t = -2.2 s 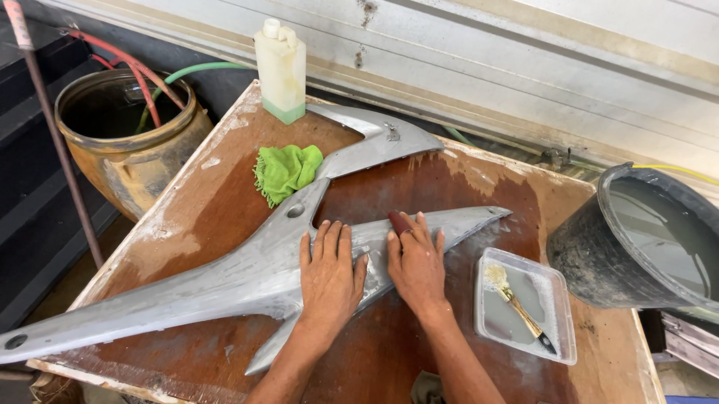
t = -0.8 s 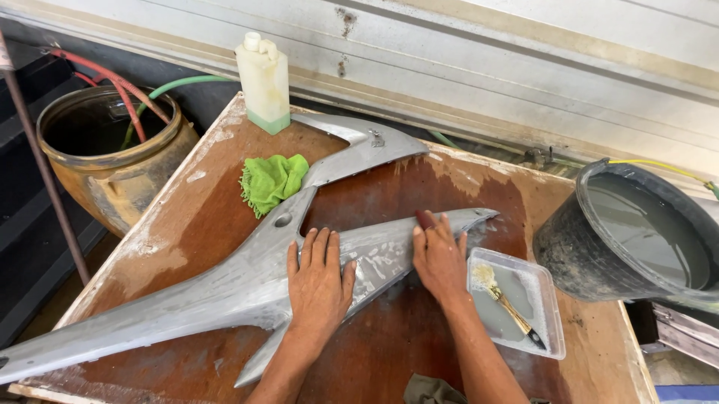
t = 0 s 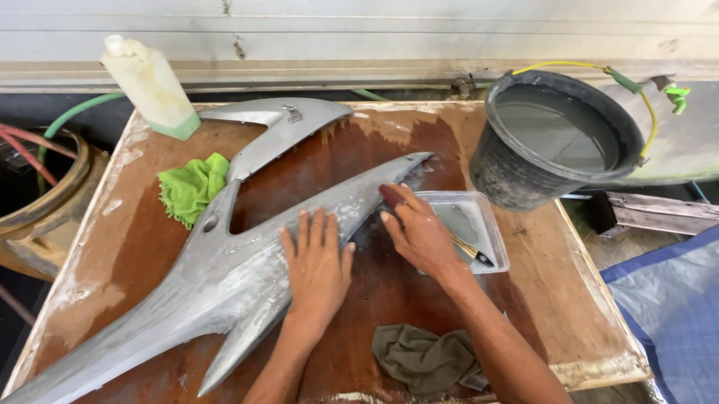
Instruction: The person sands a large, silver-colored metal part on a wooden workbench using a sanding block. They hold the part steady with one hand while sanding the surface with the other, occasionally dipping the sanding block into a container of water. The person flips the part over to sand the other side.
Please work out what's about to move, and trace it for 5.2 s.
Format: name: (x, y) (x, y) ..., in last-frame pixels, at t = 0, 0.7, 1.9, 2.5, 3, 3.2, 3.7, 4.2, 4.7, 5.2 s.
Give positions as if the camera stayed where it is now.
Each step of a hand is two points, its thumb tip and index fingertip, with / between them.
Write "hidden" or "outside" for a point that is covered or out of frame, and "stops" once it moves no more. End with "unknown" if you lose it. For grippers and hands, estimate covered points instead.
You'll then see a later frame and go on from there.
large silver pointed fairing panel: (234, 273) (233, 277) (233, 277) (231, 270) (226, 268) (225, 265) (228, 264) (227, 263) (225, 265) (220, 265)
dark red sanding block: (391, 195) (451, 243) (388, 230) (321, 256) (347, 220) (357, 208) (345, 231) (341, 236) (354, 209) (350, 219)
left hand: (351, 244)/(334, 217) (451, 268)/(437, 258) (367, 255)/(366, 234) (303, 224)/(295, 201) (303, 222)/(291, 203) (305, 219)/(292, 203) (307, 217)/(290, 205) stops
right hand: (385, 217)/(395, 220) (448, 252)/(456, 260) (381, 248)/(386, 247) (325, 275)/(321, 239) (343, 242)/(344, 209) (345, 234)/(349, 205) (341, 255)/(341, 221) (341, 257)/(340, 223) (347, 232)/(350, 203) (340, 245)/(342, 215)

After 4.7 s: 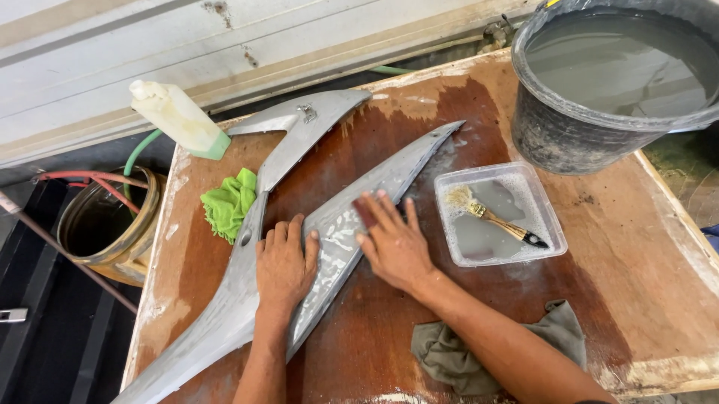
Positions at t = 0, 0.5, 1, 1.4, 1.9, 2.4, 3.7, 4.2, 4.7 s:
large silver pointed fairing panel: (254, 288) (251, 289) (281, 301) (277, 247) (195, 195) (116, 187) (251, 264) (289, 265) (289, 274)
dark red sanding block: (365, 213) (361, 225) (380, 222) (357, 209) (311, 141) (277, 164) (319, 195) (329, 200) (330, 204)
left hand: (315, 232)/(301, 219) (319, 228)/(304, 218) (317, 225)/(303, 234) (261, 178)/(256, 192) (82, 88)/(115, 107) outside (179, 318)/(172, 309) (226, 317)/(223, 303) (239, 326)/(253, 318)
right hand: (361, 239)/(361, 207) (354, 254)/(353, 222) (373, 245)/(381, 247) (341, 243)/(346, 205) (288, 180)/(302, 136) (268, 196)/(268, 164) (311, 210)/(322, 204) (327, 219)/(338, 215) (329, 223)/(334, 216)

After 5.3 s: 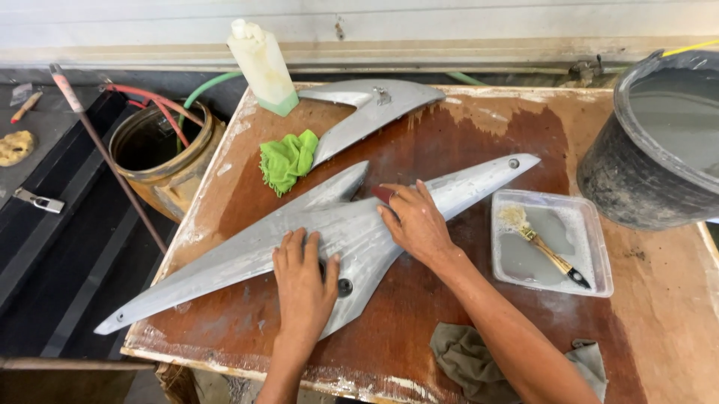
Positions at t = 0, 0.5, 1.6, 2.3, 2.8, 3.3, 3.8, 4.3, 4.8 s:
large silver pointed fairing panel: (337, 232) (340, 233) (333, 238) (331, 242) (331, 241) (325, 242) (319, 244) (326, 241) (334, 240)
dark red sanding block: (383, 194) (442, 208) (437, 212) (368, 213) (353, 240) (342, 257) (357, 245) (361, 245) (408, 223)
left hand: (337, 256)/(316, 236) (424, 256)/(417, 225) (341, 198)/(346, 188) (311, 198)/(305, 201) (316, 198)/(306, 201) (315, 198)/(307, 200) (329, 218)/(332, 213) (339, 221)/(339, 206) (353, 233)/(343, 206)
right hand: (383, 212)/(380, 201) (434, 221)/(455, 238) (434, 229)/(440, 237) (355, 233)/(367, 234) (347, 262)/(352, 232) (335, 275)/(344, 263) (344, 268)/(356, 259) (353, 264)/(364, 242) (391, 247)/(402, 215)

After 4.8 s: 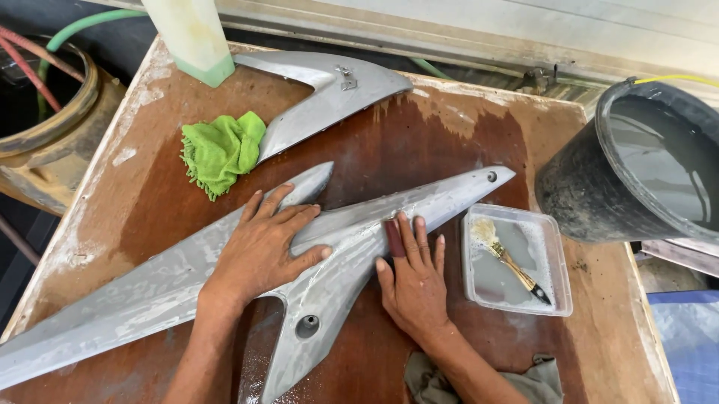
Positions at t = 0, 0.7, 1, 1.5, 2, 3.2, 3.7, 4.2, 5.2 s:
large silver pointed fairing panel: (303, 256) (299, 259) (293, 265) (286, 266) (287, 265) (287, 264) (286, 263) (295, 262) (301, 254)
dark red sanding block: (394, 238) (386, 258) (366, 277) (336, 329) (345, 304) (308, 322) (351, 264) (355, 256) (420, 206)
left hand: (332, 252)/(315, 212) (329, 250)/(312, 212) (323, 249)/(310, 215) (320, 247)/(308, 215) (318, 242)/(307, 216) (306, 227)/(303, 217) (305, 229)/(302, 218) (306, 227)/(309, 217) (320, 235)/(313, 210)
right hand: (374, 266)/(387, 228) (369, 289)/(377, 244) (353, 316)/(354, 266) (339, 359)/(329, 307) (339, 341)/(334, 292) (307, 349)/(299, 304) (337, 298)/(341, 256) (343, 284)/(347, 241) (400, 227)/(412, 197)

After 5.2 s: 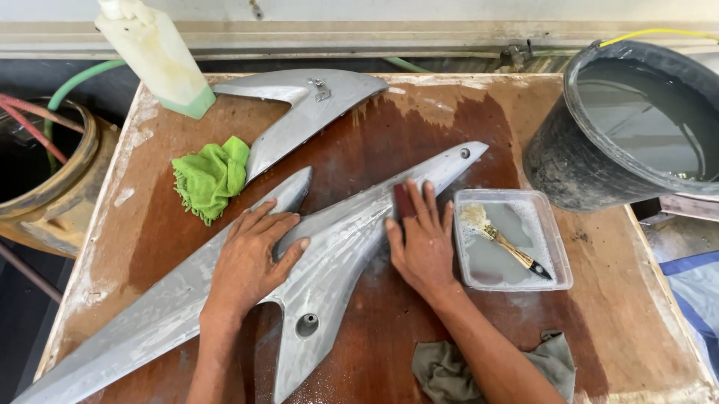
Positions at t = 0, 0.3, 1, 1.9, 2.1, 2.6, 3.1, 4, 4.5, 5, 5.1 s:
dark red sanding block: (403, 201) (384, 212) (396, 207) (384, 228) (413, 200) (388, 221) (365, 252) (405, 210) (394, 213) (396, 200) (391, 202)
right hand: (387, 224)/(395, 193) (377, 231)/(381, 203) (387, 228)/(396, 228) (379, 248)/(387, 209) (394, 226)/(407, 196) (377, 247)/(383, 208) (361, 271)/(364, 231) (385, 236)/(403, 198) (381, 236)/(391, 207) (380, 226)/(392, 220) (374, 230)/(385, 214)

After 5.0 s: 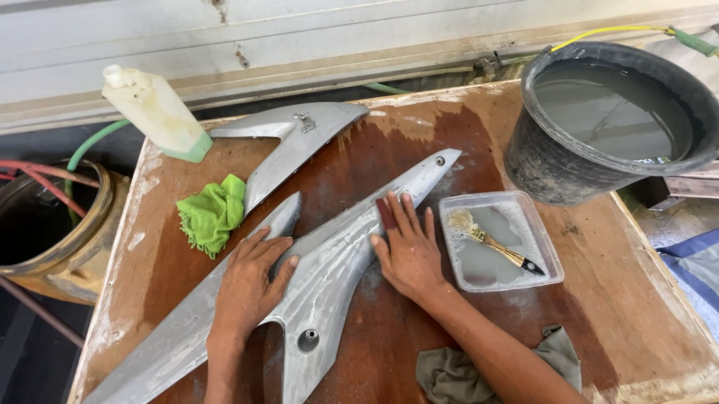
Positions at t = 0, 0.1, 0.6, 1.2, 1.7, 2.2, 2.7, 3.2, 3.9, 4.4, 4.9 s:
dark red sanding block: (385, 213) (381, 217) (348, 257) (381, 221) (368, 233) (365, 235) (363, 240) (382, 216) (445, 215) (493, 250) (491, 260)
left hand: (298, 258)/(290, 245) (294, 256)/(291, 243) (289, 258)/(293, 244) (288, 260)/(291, 247) (288, 260)/(291, 249) (289, 261)/(291, 249) (289, 261)/(292, 248) (299, 263)/(292, 246) (346, 268)/(342, 240) (497, 278)/(491, 255) (499, 281)/(478, 274)
right hand: (372, 240)/(384, 233) (367, 244)/(377, 229) (347, 276)/(345, 243) (372, 246)/(374, 221) (366, 255)/(364, 225) (364, 255)/(363, 227) (362, 260)/(362, 230) (372, 244)/(377, 214) (443, 235)/(451, 243) (492, 260)/(501, 266) (495, 268)/(506, 273)

